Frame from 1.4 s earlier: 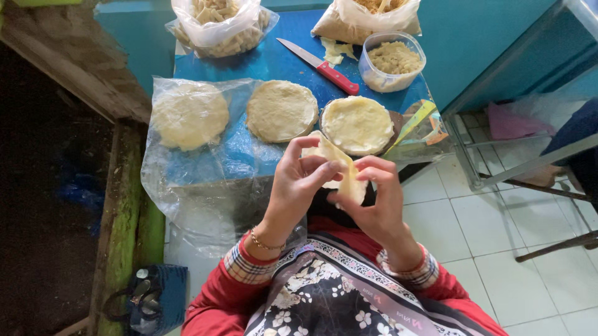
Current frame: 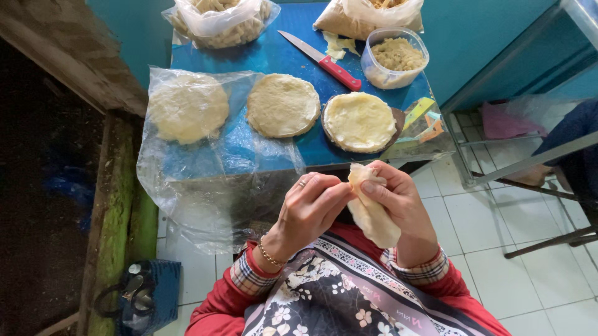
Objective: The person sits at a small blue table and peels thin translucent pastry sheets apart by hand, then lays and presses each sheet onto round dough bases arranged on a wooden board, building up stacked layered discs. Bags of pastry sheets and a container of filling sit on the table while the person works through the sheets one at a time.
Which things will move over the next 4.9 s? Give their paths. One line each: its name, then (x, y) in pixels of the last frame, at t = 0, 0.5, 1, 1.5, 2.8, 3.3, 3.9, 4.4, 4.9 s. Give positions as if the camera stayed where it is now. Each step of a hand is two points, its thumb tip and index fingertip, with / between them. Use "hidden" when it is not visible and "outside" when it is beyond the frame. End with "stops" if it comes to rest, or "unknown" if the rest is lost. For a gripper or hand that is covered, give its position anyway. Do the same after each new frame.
thin pale yellow pastry sheet: (371, 203) (368, 199) (362, 208) (353, 205) (346, 211) (342, 212) (347, 199) (330, 207) (331, 206)
left hand: (351, 197)/(346, 187) (343, 195)/(343, 186) (340, 200)/(337, 193) (344, 210)/(340, 196) (335, 204)/(332, 198) (328, 197)/(329, 196) (335, 208)/(333, 199) (340, 213)/(337, 199) (324, 200)/(324, 191)
right hand: (366, 183)/(362, 180) (368, 184)/(363, 178) (352, 210)/(351, 200) (350, 212)/(347, 207) (347, 223)/(345, 213) (343, 218)/(338, 211) (356, 210)/(352, 199) (348, 205)/(354, 194) (356, 197)/(352, 191)

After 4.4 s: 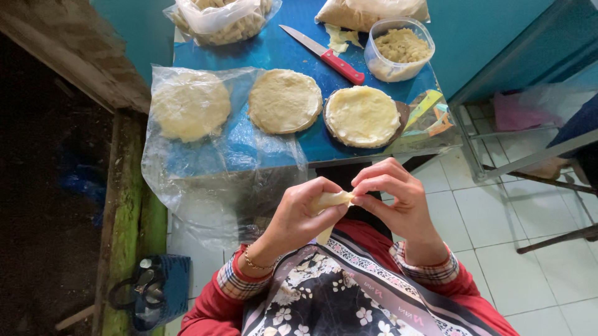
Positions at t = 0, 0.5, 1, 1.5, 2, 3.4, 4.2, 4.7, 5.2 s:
thin pale yellow pastry sheet: (334, 203) (335, 202) (350, 205) (340, 204) (346, 196) (329, 194) (331, 193) (334, 202) (331, 205)
left hand: (344, 208)/(340, 195) (328, 196)/(328, 186) (344, 204)/(339, 182) (333, 189)/(328, 184) (339, 200)/(335, 188) (336, 198)/(334, 179) (339, 200)/(338, 169) (343, 210)/(341, 177) (344, 213)/(338, 204)
right hand: (352, 200)/(358, 189) (360, 192)/(356, 186) (364, 185)/(362, 177) (345, 198)/(338, 188) (348, 195)/(343, 191) (339, 205)/(343, 180) (344, 197)/(350, 185) (345, 197)/(349, 188) (345, 198)/(346, 192)

